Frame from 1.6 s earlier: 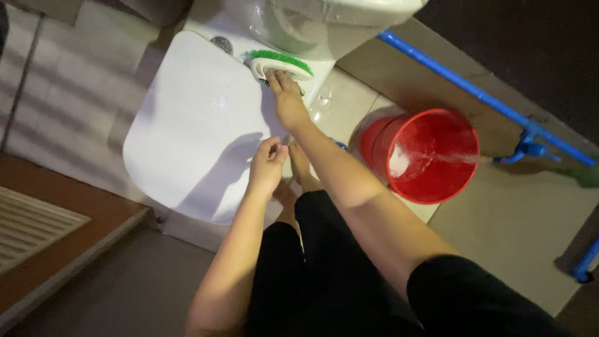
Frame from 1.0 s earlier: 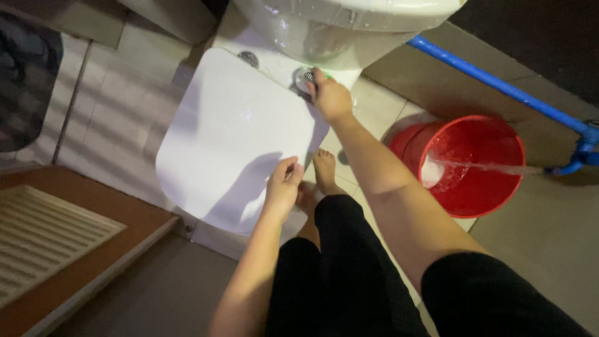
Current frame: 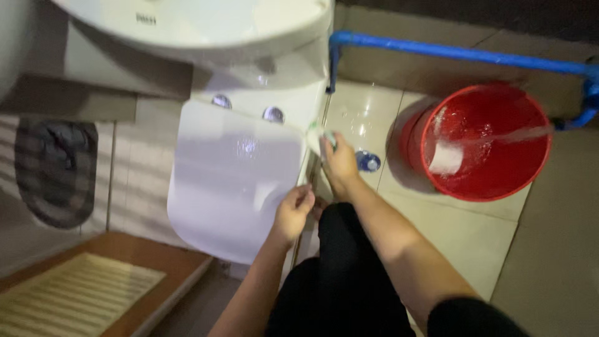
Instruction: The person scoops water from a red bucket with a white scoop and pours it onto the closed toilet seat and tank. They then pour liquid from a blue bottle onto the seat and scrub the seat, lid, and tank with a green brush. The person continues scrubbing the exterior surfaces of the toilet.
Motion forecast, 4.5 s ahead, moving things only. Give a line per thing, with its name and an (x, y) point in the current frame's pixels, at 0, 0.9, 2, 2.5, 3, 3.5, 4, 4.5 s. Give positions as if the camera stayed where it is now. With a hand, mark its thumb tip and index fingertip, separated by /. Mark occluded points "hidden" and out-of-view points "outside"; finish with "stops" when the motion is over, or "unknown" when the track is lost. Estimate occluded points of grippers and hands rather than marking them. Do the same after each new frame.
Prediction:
green and white scrub brush: (320, 145) (282, 24) (171, 40) (185, 36) (175, 59) (207, 70) (176, 82) (167, 23)
left hand: (311, 193)/(310, 185) (287, 184)/(281, 164) (274, 190)/(266, 172) (273, 186)/(265, 166) (255, 202)/(246, 182) (229, 217)/(225, 200) (230, 180)/(223, 160) (231, 176)/(222, 157)
right hand: (322, 132)/(329, 124) (281, 46)/outside (187, 62)/(182, 25) (196, 55)/(201, 18) (185, 73)/(190, 39) (209, 88)/(194, 44) (184, 99)/(180, 62) (181, 42)/outside

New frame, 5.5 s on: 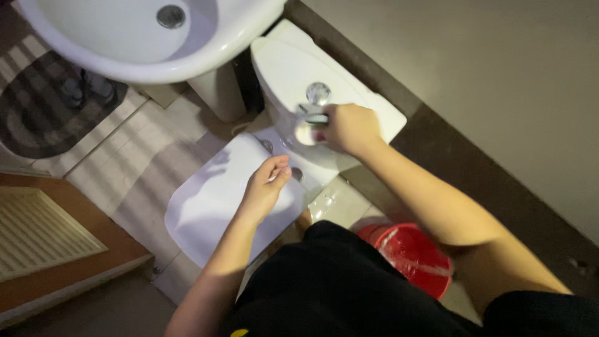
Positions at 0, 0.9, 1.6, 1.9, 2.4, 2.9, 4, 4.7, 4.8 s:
green and white scrub brush: (318, 128) (351, 110) (393, 104) (408, 112) (409, 119) (360, 75) (385, 109) (299, 40) (290, 35)
left hand: (287, 173)/(285, 160) (301, 194)/(301, 182) (299, 190)/(298, 179) (306, 181)/(304, 172) (320, 178)/(318, 170) (319, 173)/(317, 163) (288, 157)/(288, 151) (288, 146)/(285, 138) (289, 145)/(286, 137)
right hand: (320, 137)/(331, 123) (346, 119)/(363, 111) (385, 112)/(403, 98) (400, 113)/(423, 108) (416, 105)/(415, 93) (356, 61)/(355, 48) (378, 86)/(378, 77) (283, 30)/(296, 33) (280, 29)/(293, 30)

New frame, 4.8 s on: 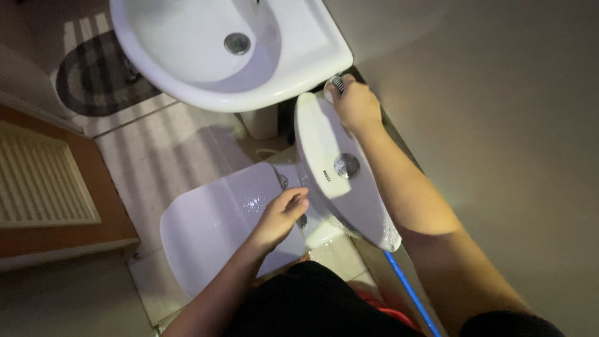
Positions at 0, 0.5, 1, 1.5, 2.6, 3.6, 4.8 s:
green and white scrub brush: (339, 95) (349, 108) (350, 105) (371, 132) (434, 236) (420, 205) (430, 229)
left hand: (306, 205)/(306, 192) (299, 208)/(300, 198) (289, 209)/(292, 197) (291, 219)/(295, 207) (340, 256)/(342, 250) (347, 255)/(347, 248) (323, 247)/(326, 240)
right hand: (330, 88)/(343, 90) (344, 90)/(354, 104) (338, 85)/(352, 85) (367, 112)/(380, 115) (438, 232)/(445, 227) (420, 212)/(432, 202) (441, 218)/(436, 202)

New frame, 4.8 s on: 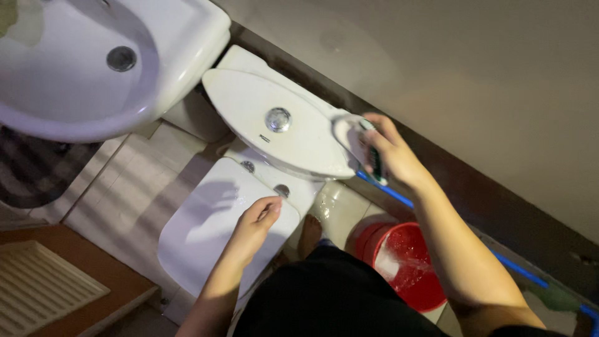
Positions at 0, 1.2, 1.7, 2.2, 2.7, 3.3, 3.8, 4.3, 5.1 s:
green and white scrub brush: (362, 145) (242, 83) (219, 84) (223, 82) (215, 74) (191, 84) (210, 122) (205, 140) (166, 110)
left hand: (278, 206)/(281, 199) (237, 205)/(243, 197) (227, 213)/(233, 206) (225, 213)/(232, 204) (227, 215)/(232, 205) (218, 217)/(226, 207) (212, 218)/(219, 207) (210, 232)/(219, 221) (228, 217)/(234, 207)
right hand: (365, 131)/(360, 117) (226, 53)/(227, 56) (196, 58)/(216, 76) (202, 56)/(221, 72) (192, 53)/(217, 69) (170, 78)/(188, 76) (189, 111)/(213, 121) (179, 131)/(200, 129) (135, 101)/(169, 103)

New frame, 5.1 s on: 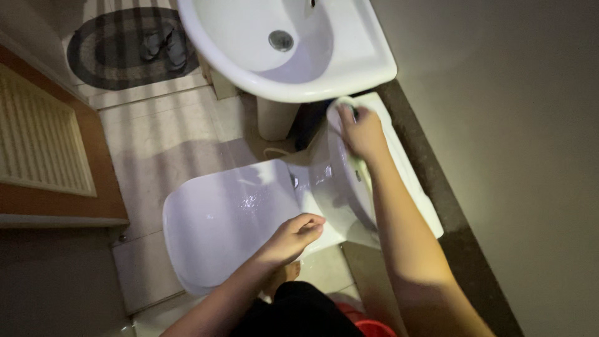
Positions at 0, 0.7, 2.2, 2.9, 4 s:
green and white scrub brush: (346, 122) (355, 171) (341, 137) (373, 173) (413, 277)
left hand: (320, 230)/(323, 223) (290, 232)/(293, 228) (290, 222)/(293, 219) (249, 215)/(253, 217) (307, 276)/(309, 271)
right hand: (338, 103)/(347, 118) (334, 175)/(350, 156) (315, 144)/(314, 126) (347, 175)/(347, 158) (391, 291)/(386, 282)

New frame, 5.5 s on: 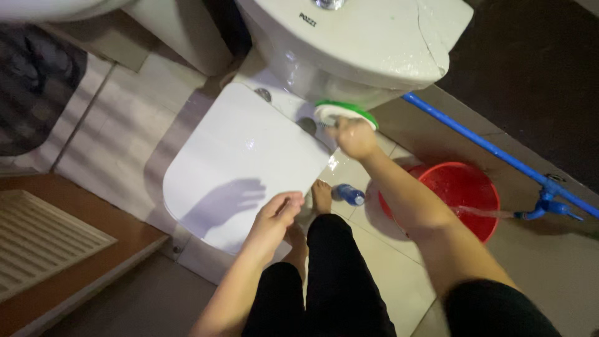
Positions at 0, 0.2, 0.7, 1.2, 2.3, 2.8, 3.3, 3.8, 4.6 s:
green and white scrub brush: (345, 116) (346, 107) (335, 134) (320, 102) (304, 79) (298, 76) (357, 114) (359, 114) (414, 131)
left hand: (297, 203)/(303, 201) (299, 203)/(305, 198) (305, 209)/(310, 204) (297, 163)/(301, 158) (237, 159)/(239, 152) (243, 166)/(244, 160) (271, 181)/(272, 174) (302, 171)/(302, 167) (330, 172)/(330, 169)
right hand: (338, 134)/(332, 133) (341, 130)/(332, 127) (343, 127)/(351, 113) (304, 126)/(310, 106) (290, 108)/(295, 93) (287, 101)/(290, 87) (353, 126)/(349, 115) (351, 124)/(348, 112) (408, 140)/(420, 124)

